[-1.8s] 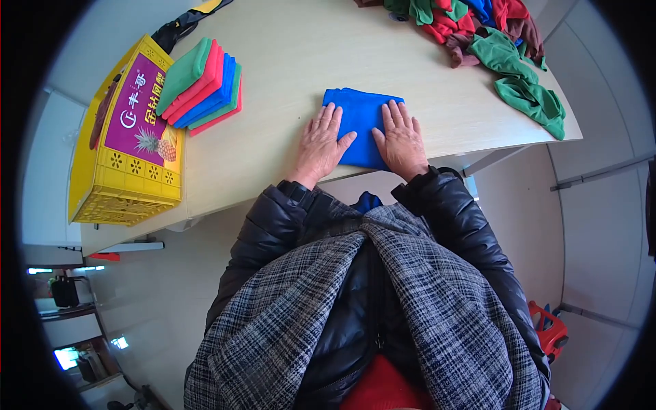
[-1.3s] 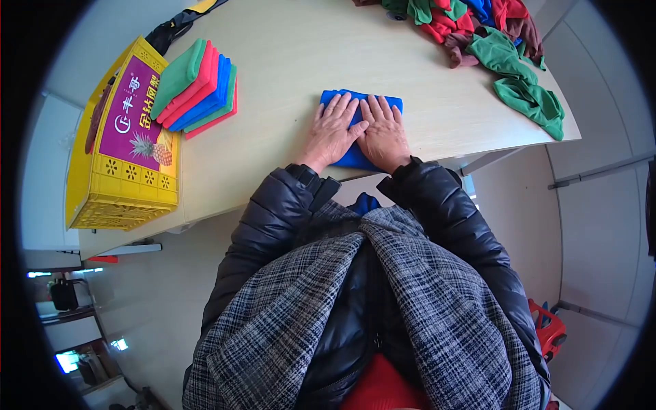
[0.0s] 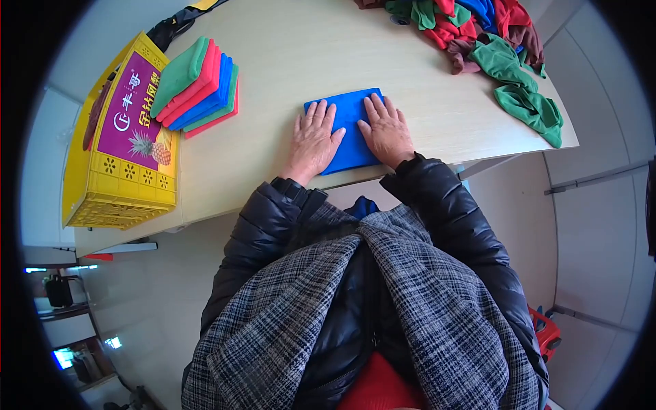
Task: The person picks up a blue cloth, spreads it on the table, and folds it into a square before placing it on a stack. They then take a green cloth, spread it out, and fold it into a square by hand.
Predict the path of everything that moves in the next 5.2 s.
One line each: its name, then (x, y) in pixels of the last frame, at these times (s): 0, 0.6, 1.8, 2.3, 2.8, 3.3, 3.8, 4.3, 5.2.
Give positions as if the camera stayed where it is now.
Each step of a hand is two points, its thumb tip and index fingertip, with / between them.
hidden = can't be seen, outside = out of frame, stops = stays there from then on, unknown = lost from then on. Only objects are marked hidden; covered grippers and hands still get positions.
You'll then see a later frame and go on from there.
blue cloth: (347, 129) (348, 128) (345, 117) (346, 116) (348, 115) (347, 120) (349, 119) (355, 124) (348, 126)
left hand: (341, 130)/(331, 104) (351, 146)/(339, 116) (333, 113)/(316, 91) (341, 111)/(328, 88) (327, 101)/(314, 83) (323, 135)/(314, 122) (351, 112)/(342, 91) (339, 141)/(323, 123) (314, 165)/(306, 155)
right hand: (360, 123)/(369, 98) (352, 124)/(358, 98) (346, 117)/(356, 92) unknown

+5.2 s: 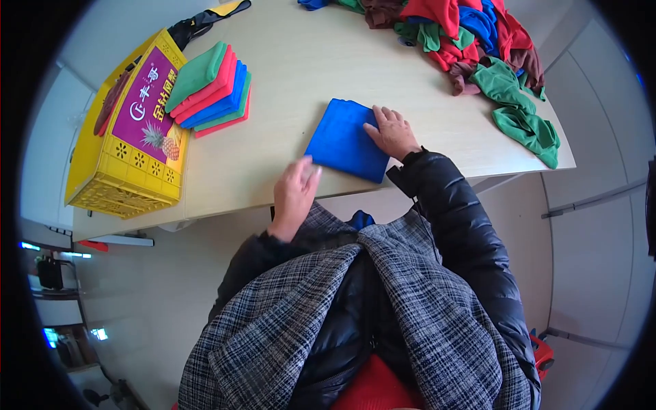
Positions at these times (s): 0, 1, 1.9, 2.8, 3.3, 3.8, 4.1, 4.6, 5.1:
blue cloth: (351, 139) (176, 69) (196, 63) (191, 71) stops
green cloth: (528, 132) (528, 132) (528, 132) (533, 127) (526, 102) (418, 80) (380, 118) (383, 135) (382, 105)
left hand: (316, 172)/(309, 162) (150, 75)/(157, 67) (178, 68)/(188, 65) (296, 167)/(296, 169) (299, 167)/(299, 167) (347, 63)/(351, 17) (324, 88)/(346, 58) (344, 104)/(351, 88) (308, 39)/(307, 26)
right hand: (366, 126)/(376, 107) (371, 158)/(373, 138) (373, 158)/(375, 139) (538, 130)/(543, 124) (543, 86)/(543, 84) (446, 33)/(445, 24) (414, 54)/(407, 42) (421, 69)/(415, 57) (449, 86)/(449, 78)

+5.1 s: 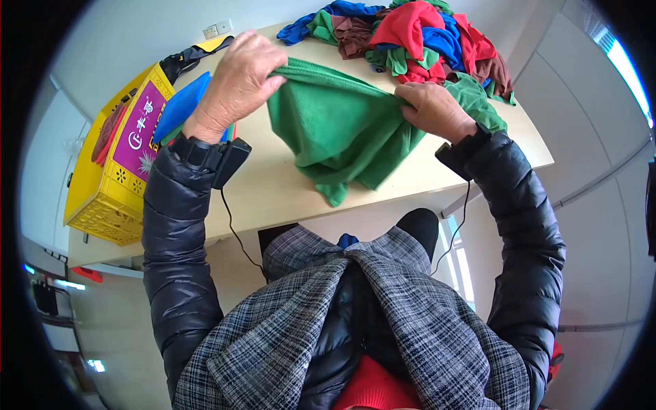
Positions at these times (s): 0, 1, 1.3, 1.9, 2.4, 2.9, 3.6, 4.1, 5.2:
green cloth: (340, 125) (320, 156) (321, 157) (346, 161) (336, 171) (323, 175) (325, 173) (326, 148) (401, 138)
left hand: (279, 77)/(278, 66) (367, 170)/(362, 151) (348, 156)/(344, 150) (337, 135)/(345, 125) (342, 140)/(341, 134) (344, 145)/(338, 135) (284, 160)/(290, 156) (255, 103)/(258, 94) (257, 74)/(258, 63)
right hand: (403, 103)/(403, 96) (363, 150)/(360, 156) (365, 147)/(364, 151) (377, 125)/(374, 123) (359, 138)/(358, 134) (352, 146)/(352, 142) (408, 157)/(406, 152) (471, 100)/(467, 94) (444, 52)/(440, 45)

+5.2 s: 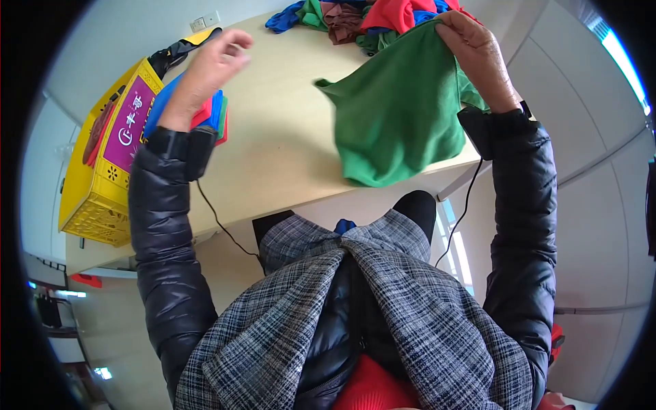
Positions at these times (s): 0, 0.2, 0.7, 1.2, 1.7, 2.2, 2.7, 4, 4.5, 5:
green cloth: (398, 113) (423, 113) (400, 127) (384, 120) (351, 86) (342, 74) (401, 59) (323, 131) (330, 131) (341, 133)
left hand: (246, 55)/(247, 45) (307, 84)/(312, 63) (401, 56)/(418, 44) (311, 106)/(317, 97) (232, 51)/(238, 43) (207, 35)/(216, 26) outside (286, 194)/(283, 182) (314, 132)/(312, 129) (370, 101)/(368, 86)
right hand: (439, 28)/(434, 20) (453, 24)/(444, 16) (435, 36)/(418, 25) (486, 36)/(471, 24) (496, 26)/(484, 18) (487, 33)/(474, 27) (507, 37)/(500, 32) (371, 163)/(371, 149) (367, 151)/(366, 132) (371, 159)/(372, 136)

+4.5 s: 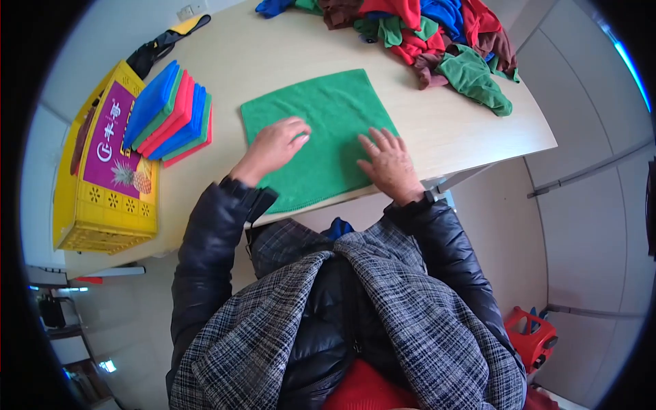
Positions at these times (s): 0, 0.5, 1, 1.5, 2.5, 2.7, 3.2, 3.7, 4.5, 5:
green cloth: (322, 138) (335, 136) (334, 139) (327, 138) (317, 142) (317, 140) (315, 142) (321, 147) (326, 144) (317, 145)
left hand: (304, 140)/(302, 136) (369, 97)/(367, 79) (366, 89)/(363, 72) (300, 115)/(299, 94) (274, 163)/(274, 138) (266, 146)/(264, 122) unknown
right hand: (364, 160)/(364, 138) (368, 169)/(370, 142) (376, 180)/(376, 154) (306, 194)/(297, 168) (285, 225)/(268, 198) (276, 232)/(258, 206) (288, 240)/(263, 217) (324, 177)/(324, 150) (353, 160)/(362, 131) (303, 103)/(307, 81)

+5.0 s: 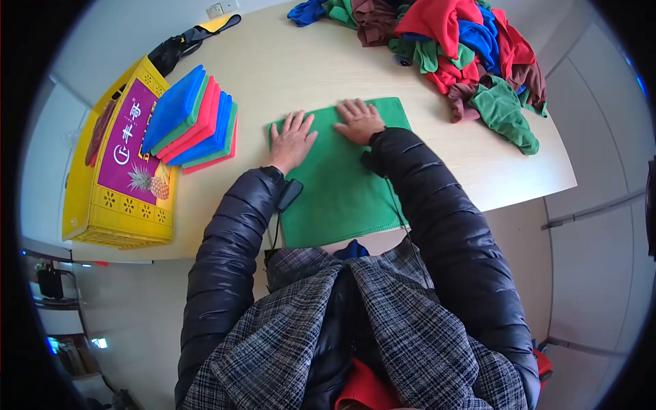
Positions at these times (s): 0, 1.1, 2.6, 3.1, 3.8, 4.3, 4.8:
green cloth: (343, 172) (349, 178) (327, 192) (334, 171) (325, 181) (328, 191) (326, 200)
left hand: (317, 136)/(310, 117) (323, 222)/(319, 192) (252, 207)/(248, 202) (265, 158)/(259, 155) (260, 197)/(245, 176) (261, 213)/(248, 195) (260, 224)/(249, 208)
right hand: (334, 127)/(339, 104) (380, 197)/(389, 169) (417, 188)/(415, 185) (394, 143)/(401, 140) (401, 174)/(406, 157) (410, 181)/(415, 162) (409, 191)/(413, 172)

